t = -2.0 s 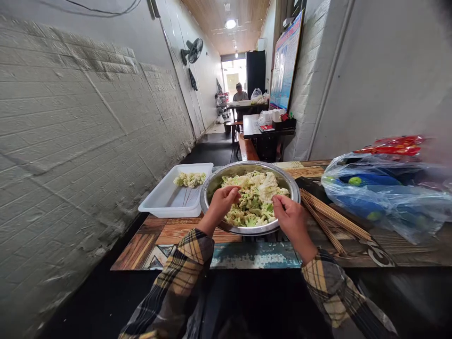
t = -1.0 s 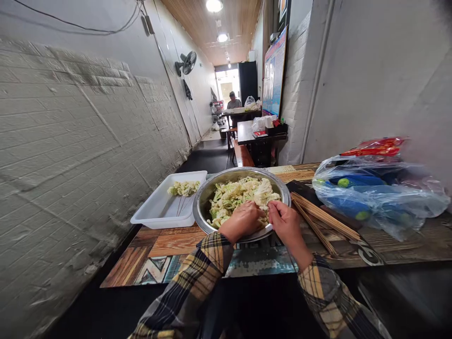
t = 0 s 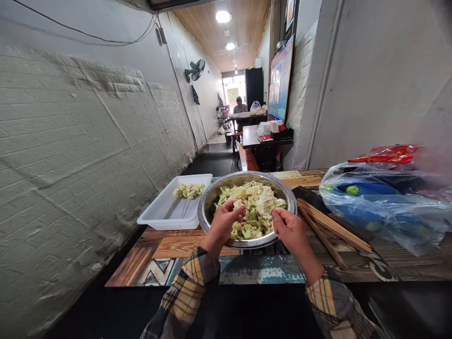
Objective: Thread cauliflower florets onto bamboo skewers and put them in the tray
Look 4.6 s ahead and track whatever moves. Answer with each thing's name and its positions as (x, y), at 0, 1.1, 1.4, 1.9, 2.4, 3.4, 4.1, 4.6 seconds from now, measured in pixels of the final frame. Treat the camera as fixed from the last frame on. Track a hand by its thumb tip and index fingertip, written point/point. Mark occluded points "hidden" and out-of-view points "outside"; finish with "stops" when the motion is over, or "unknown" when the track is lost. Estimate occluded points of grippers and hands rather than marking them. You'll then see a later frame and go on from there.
bamboo skewer loaded with cauliflower: (266, 204) (251, 215) (252, 212) (250, 212) (250, 213) stops
left hand: (247, 206)/(245, 205) (233, 202)/(231, 200) (235, 203)/(233, 199) (236, 204)/(234, 200) (236, 203)/(233, 200) (239, 205)/(239, 202) (232, 202)/(241, 201) (242, 208)/(243, 212)
right hand: (273, 212)/(270, 220) (261, 226)/(263, 238) (261, 224)/(261, 236) (260, 224)/(263, 239) (259, 226)/(262, 239) (260, 225)/(260, 237) (261, 225)/(262, 238) (257, 228)/(257, 237)

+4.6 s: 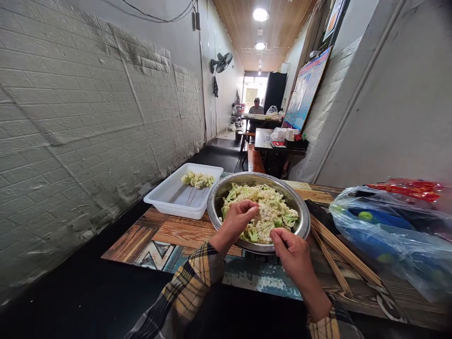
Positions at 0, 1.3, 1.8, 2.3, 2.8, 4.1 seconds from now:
bamboo skewer loaded with cauliflower: (265, 218) (288, 208) (304, 206) (301, 207) (298, 207) (271, 218)
pale cauliflower floret: (260, 210) (287, 203) (306, 202) (302, 203) (299, 202) (269, 212)
small white cauliflower floret: hidden hidden hidden hidden (266, 207) (257, 202)
left hand: (260, 209)/(259, 213) (267, 212)/(267, 214) (260, 207)/(262, 208) (259, 211)/(258, 214) (270, 201)/(261, 205) (260, 205)/(257, 199)
right hand: (272, 232)/(269, 242) (296, 220)/(288, 224) (307, 222)/(297, 225) (306, 221)/(297, 225) (305, 221)/(295, 225) (282, 233)/(282, 249)

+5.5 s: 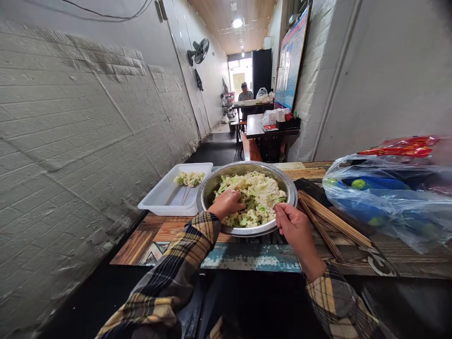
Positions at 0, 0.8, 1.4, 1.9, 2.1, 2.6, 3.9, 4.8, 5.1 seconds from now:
bamboo skewer loaded with cauliflower: (270, 196) (256, 203) (253, 204) stops
small white cauliflower floret: (270, 187) (252, 195) hidden hidden hidden hidden hidden hidden hidden
left hand: (243, 206)/(241, 205) (233, 190)/(233, 186) (232, 191)/(232, 184) (237, 193)/(239, 186) (235, 190)/(238, 190) (243, 200)/(240, 189) (237, 193)/(239, 194) (235, 193)/(238, 191) (234, 192)/(237, 190)
right hand: (276, 207)/(271, 213) (267, 214)/(271, 230) (264, 217)/(268, 231) (265, 216)/(268, 230) (264, 216)/(267, 229) (265, 214)/(266, 227) (263, 216)/(268, 231) stops

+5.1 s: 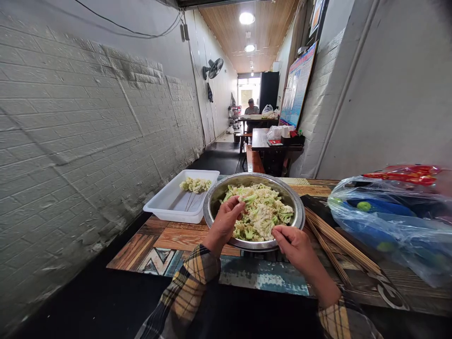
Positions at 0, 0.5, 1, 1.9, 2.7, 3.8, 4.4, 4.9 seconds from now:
bamboo skewer loaded with cauliflower: (263, 218) (262, 219) (261, 219) (257, 220) (254, 219) (269, 197) (259, 192) (193, 182)
green-stemmed cauliflower floret: (247, 201) (247, 201) (246, 201) (242, 204) (241, 204) (266, 183) (260, 180) (197, 171)
left hand: (246, 202)/(248, 201) (247, 205)/(249, 206) (248, 207)/(250, 208) (247, 205)/(247, 206) (246, 202)/(243, 209) (244, 204)/(245, 203) (243, 229)/(246, 236) (185, 199)/(188, 202)
right hand: (273, 231)/(277, 247) (273, 231)/(276, 246) (272, 232)/(271, 245) (266, 234)/(263, 240) (264, 235)/(262, 241) (274, 215)/(269, 219) (251, 214)/(249, 211) (253, 223)/(250, 219)

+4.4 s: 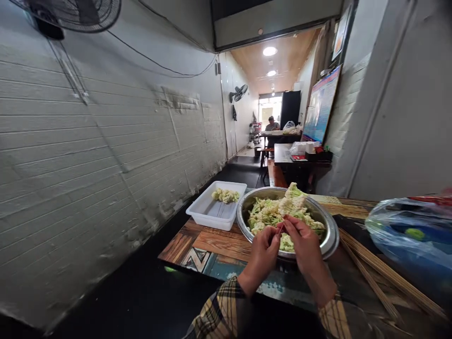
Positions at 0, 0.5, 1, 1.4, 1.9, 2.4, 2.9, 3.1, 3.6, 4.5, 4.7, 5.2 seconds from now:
bamboo skewer loaded with cauliflower: (292, 202) (228, 190) (231, 194) stops
bare bamboo skewer: hidden hidden hidden hidden hidden hidden hidden (372, 253) (391, 248) (337, 218) (344, 242) (322, 265)
green-stemmed cauliflower floret: (294, 191) (232, 181) hidden hidden hidden hidden hidden hidden hidden hidden hidden hidden
left hand: (279, 235)/(281, 242) (221, 204)/(223, 207) (232, 206)/(231, 206) (235, 202)/(233, 203) (285, 208)/(280, 206) (296, 219)/(293, 218) (293, 223)/(292, 222) (293, 222)/(292, 223) (295, 222)/(293, 221) (299, 238)/(294, 247) (297, 233)/(298, 236) (272, 206)/(272, 206)
right hand: (286, 221)/(282, 219) (287, 230)/(282, 228) (287, 233)/(282, 231) (290, 229)/(283, 228) (322, 225)/(309, 220) (382, 266)/(372, 262) (376, 266)/(377, 269) (397, 271)/(389, 266) (399, 242)/(400, 243) (344, 208)/(344, 208) (361, 211)/(362, 203) (308, 223)/(301, 213)

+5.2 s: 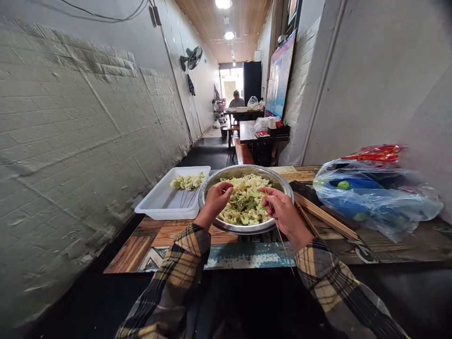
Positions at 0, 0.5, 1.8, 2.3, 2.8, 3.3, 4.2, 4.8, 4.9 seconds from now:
bare bamboo skewer: (280, 234) (277, 233) (269, 223) (268, 224) (272, 232) stops
left hand: (233, 188)/(234, 189) (239, 185)/(239, 177) (241, 198)/(242, 195) (244, 198)/(242, 193) (243, 200)/(242, 196) (242, 199)/(243, 197) (243, 202)/(242, 199) (245, 201)/(242, 190) (243, 198)/(244, 191)
right hand: (266, 199)/(260, 191) (268, 195)/(264, 189) (264, 212)/(255, 194) (260, 211)/(252, 200) (259, 217)/(249, 206) stops

